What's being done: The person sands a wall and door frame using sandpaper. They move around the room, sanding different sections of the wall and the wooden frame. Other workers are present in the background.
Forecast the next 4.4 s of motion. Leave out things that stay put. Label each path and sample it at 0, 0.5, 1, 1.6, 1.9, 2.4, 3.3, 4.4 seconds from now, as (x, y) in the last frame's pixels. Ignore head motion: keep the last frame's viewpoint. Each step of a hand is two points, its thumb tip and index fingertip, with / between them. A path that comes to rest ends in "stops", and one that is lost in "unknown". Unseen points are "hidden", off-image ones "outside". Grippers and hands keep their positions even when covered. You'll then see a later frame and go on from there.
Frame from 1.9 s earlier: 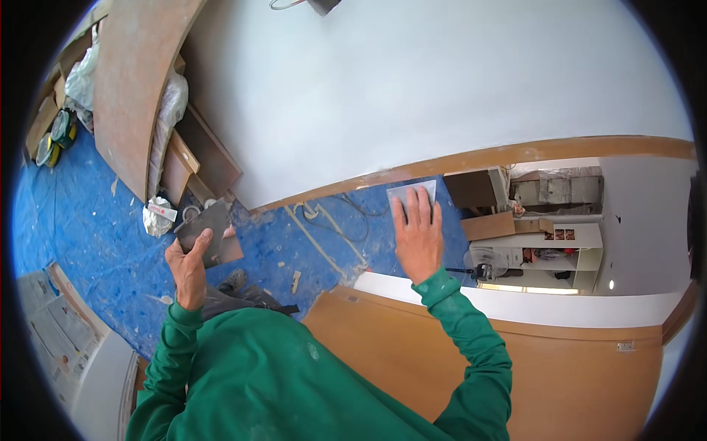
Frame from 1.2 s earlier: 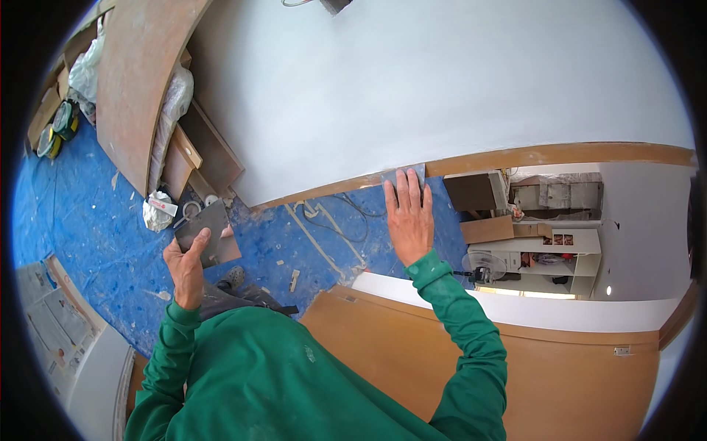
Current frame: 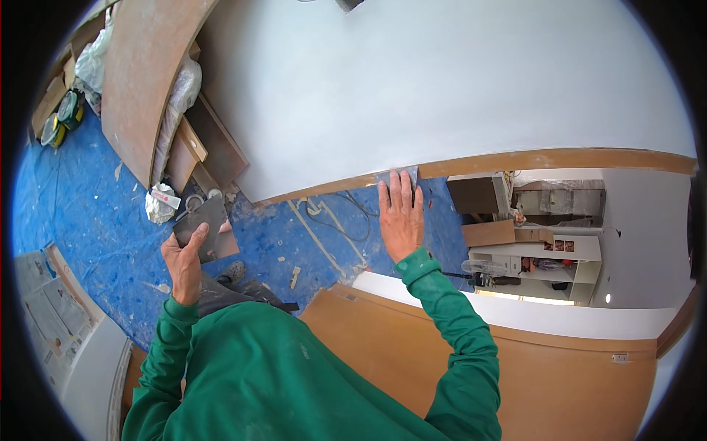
shiny dark metal putty scraper: (207, 229) (214, 225) (328, 228) (330, 172) (344, 170) (227, 119) (167, 122) (262, 154)
smudged gray metal putty scraper: (397, 180) (404, 196) (373, 250) (369, 238) (357, 230) (331, 184) (350, 180) (317, 205)
left hand: (202, 227)/(201, 222) (210, 221)/(210, 218) (325, 215)/(327, 215) (335, 162)/(335, 161) (347, 168)/(344, 164) (229, 96)/(227, 88) (166, 104)/(166, 97) (260, 139)/(266, 136)
right hand: (388, 207)/(386, 181) (395, 221)/(392, 196) (364, 263)/(369, 235) (353, 263)/(369, 233) (340, 264)/(345, 226) (334, 196)/(328, 188) (333, 177)/(352, 179) (319, 221)/(326, 203)

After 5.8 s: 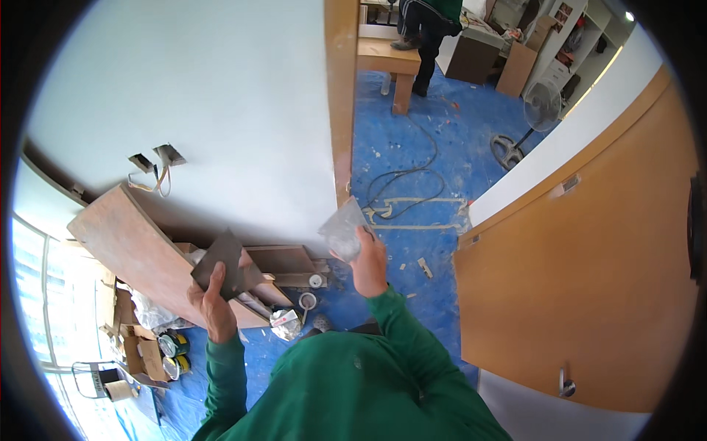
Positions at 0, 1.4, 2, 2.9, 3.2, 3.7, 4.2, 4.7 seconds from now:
shiny dark metal putty scraper: (228, 267) (229, 298) (243, 300) (296, 269) (283, 309) (280, 313) (277, 311) (295, 290)
smudged gray metal putty scraper: (346, 229) (324, 181) (326, 179) (383, 221) (370, 195) (365, 186) (366, 167) (410, 186)
left hand: (217, 266)/(217, 260) (216, 296)/(214, 291) (234, 297)/(233, 290) (284, 268)/(288, 260) (273, 310)/(274, 302) (270, 316)/(271, 308) (267, 313)/(269, 304) (281, 288)/(287, 279)
right hand: (360, 229)/(347, 228) (324, 171)/(316, 177) (329, 183)/(326, 179) (387, 224)/(385, 226) (373, 183)/(369, 189) (365, 172)/(365, 180) (367, 151)/(364, 160) (424, 175)/(415, 177)

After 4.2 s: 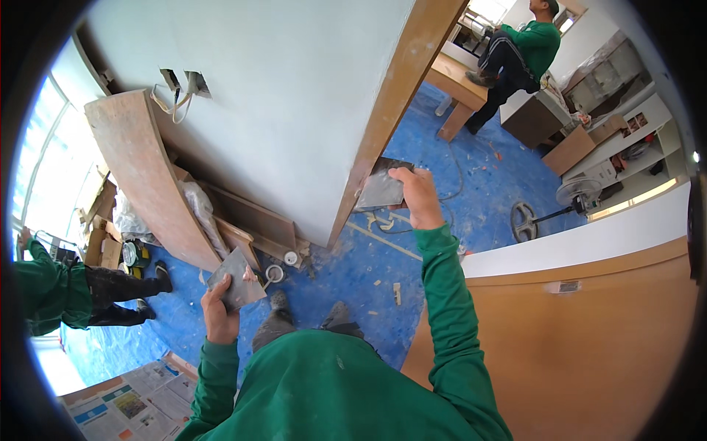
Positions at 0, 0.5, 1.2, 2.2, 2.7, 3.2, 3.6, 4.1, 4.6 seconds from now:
shiny dark metal putty scraper: (236, 280) (261, 268) (344, 227) (294, 222) (247, 203) (301, 208) (294, 226) (259, 253) (239, 202)
smudged gray metal putty scraper: (384, 184) (418, 225) (397, 276) (317, 260) (381, 234) (455, 192) (556, 58) hidden hidden
left hand: (225, 278)/(232, 269) (248, 261)/(259, 255) (332, 220)/(342, 215) (298, 260)/(304, 236) (217, 192)/(242, 178) (295, 217)/(275, 195) (268, 228)/(273, 210) (229, 261)/(232, 242) (215, 214)/(215, 204)
right hand: (393, 168)/(386, 175) (437, 221)/(427, 218) (403, 285)/(398, 266) (324, 285)/(301, 268) (374, 248)/(367, 228) (462, 187)/(458, 177) (564, 44)/outside unknown

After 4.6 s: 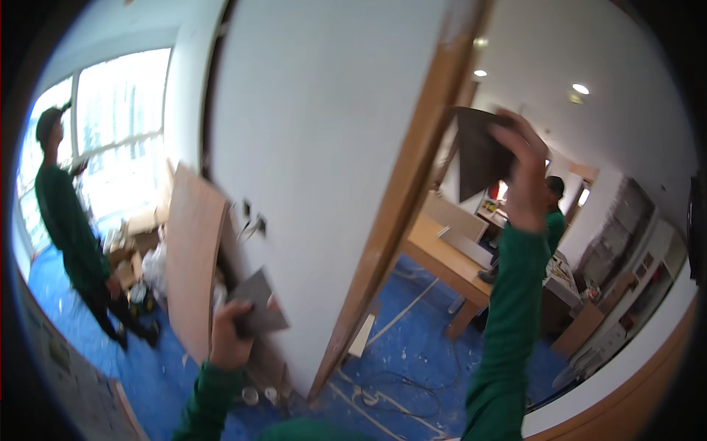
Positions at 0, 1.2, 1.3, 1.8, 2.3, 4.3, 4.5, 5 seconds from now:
shiny dark metal putty scraper: (258, 305) (245, 297) (246, 309) (228, 330) (226, 330) (236, 342) (248, 346) (249, 352)
smudged gray metal putty scraper: (484, 151) (535, 68) (522, 34) (505, 10) outside (494, 5) (520, 41) (495, 37)
left hand: (243, 303)/(245, 299) (225, 295)/(230, 284) (226, 307)/(231, 296) (215, 330)/(224, 321) (213, 328)/(223, 322) (222, 334)/(227, 332) (239, 339)/(246, 337) (238, 347)/(243, 344)
right hand: (484, 128)/(478, 115) (548, 72)/(544, 74) (532, 22)/(529, 27) outside/(508, 0) outside outside (524, 26)/(526, 32) (493, 22)/(497, 27)

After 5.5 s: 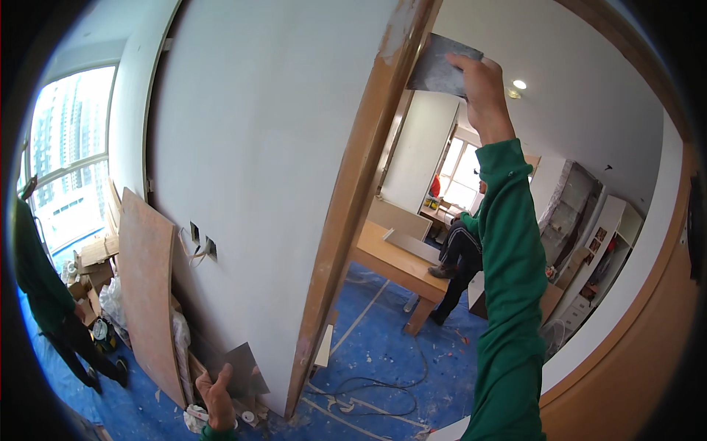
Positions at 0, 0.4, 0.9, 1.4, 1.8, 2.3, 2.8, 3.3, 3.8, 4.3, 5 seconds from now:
shiny dark metal putty scraper: (237, 373) (234, 378) (236, 375) (220, 375) (221, 373) (222, 367) (254, 342) (370, 295) (350, 286) (370, 318) (345, 303)
smudged gray metal putty scraper: (443, 66) (428, 52) (483, 19) outside (458, 0) (437, 52) (461, 205) (426, 303) (398, 339) (408, 321) (396, 325)
left hand: (226, 367)/(231, 364) (223, 372)/(225, 372) (224, 368)/(227, 367) (216, 390)/(211, 366) (215, 392)/(209, 364) (217, 375)/(210, 351) (243, 332)/(250, 330) (361, 283)/(368, 283) (343, 279)/(350, 277) (374, 330)/(375, 325) (333, 288)/(345, 291)
right hand: (448, 55)/(450, 56) (429, 37)/(433, 43) (488, 18)/(481, 17) outside outside (436, 63)/(430, 51) (477, 215)/(478, 192) (436, 317)/(433, 295) (403, 341)/(403, 328) (420, 319)/(415, 313) (397, 338)/(393, 324)

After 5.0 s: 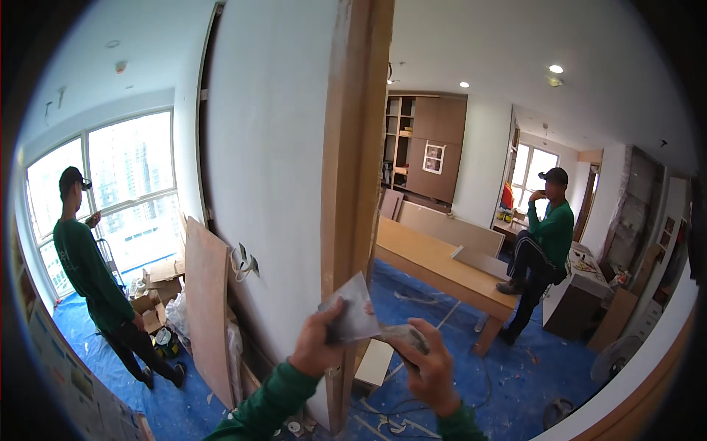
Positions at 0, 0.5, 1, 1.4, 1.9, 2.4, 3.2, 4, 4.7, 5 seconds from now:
shiny dark metal putty scraper: (350, 312) (270, 280) (243, 292) (237, 287) (301, 258) (275, 216) (250, 289) (252, 310) (261, 309) (258, 311)
smudged gray metal putty scraper: (402, 338) (441, 234) (397, 112) (382, 129) (345, 283) (356, 251) (365, 11) outside (371, 32) (369, 57)
left hand: (336, 297)/(352, 301) (244, 264)/(260, 261) (222, 281)/(238, 271) (219, 277)/(230, 270) (291, 250)/(299, 252) (269, 199)/(280, 199) (239, 282)/(246, 280) (246, 303)/(249, 311) (254, 301)/(255, 313) (252, 304)/(253, 314)
right hand: (405, 353)/(395, 337) (444, 245)/(438, 226) (401, 99)/(396, 106) (387, 118)/(383, 127) (352, 310)/(339, 283) (379, 287)/(334, 248) (383, 15)/(359, 4) outside (391, 34)/(371, 29) (389, 68)/(366, 55)

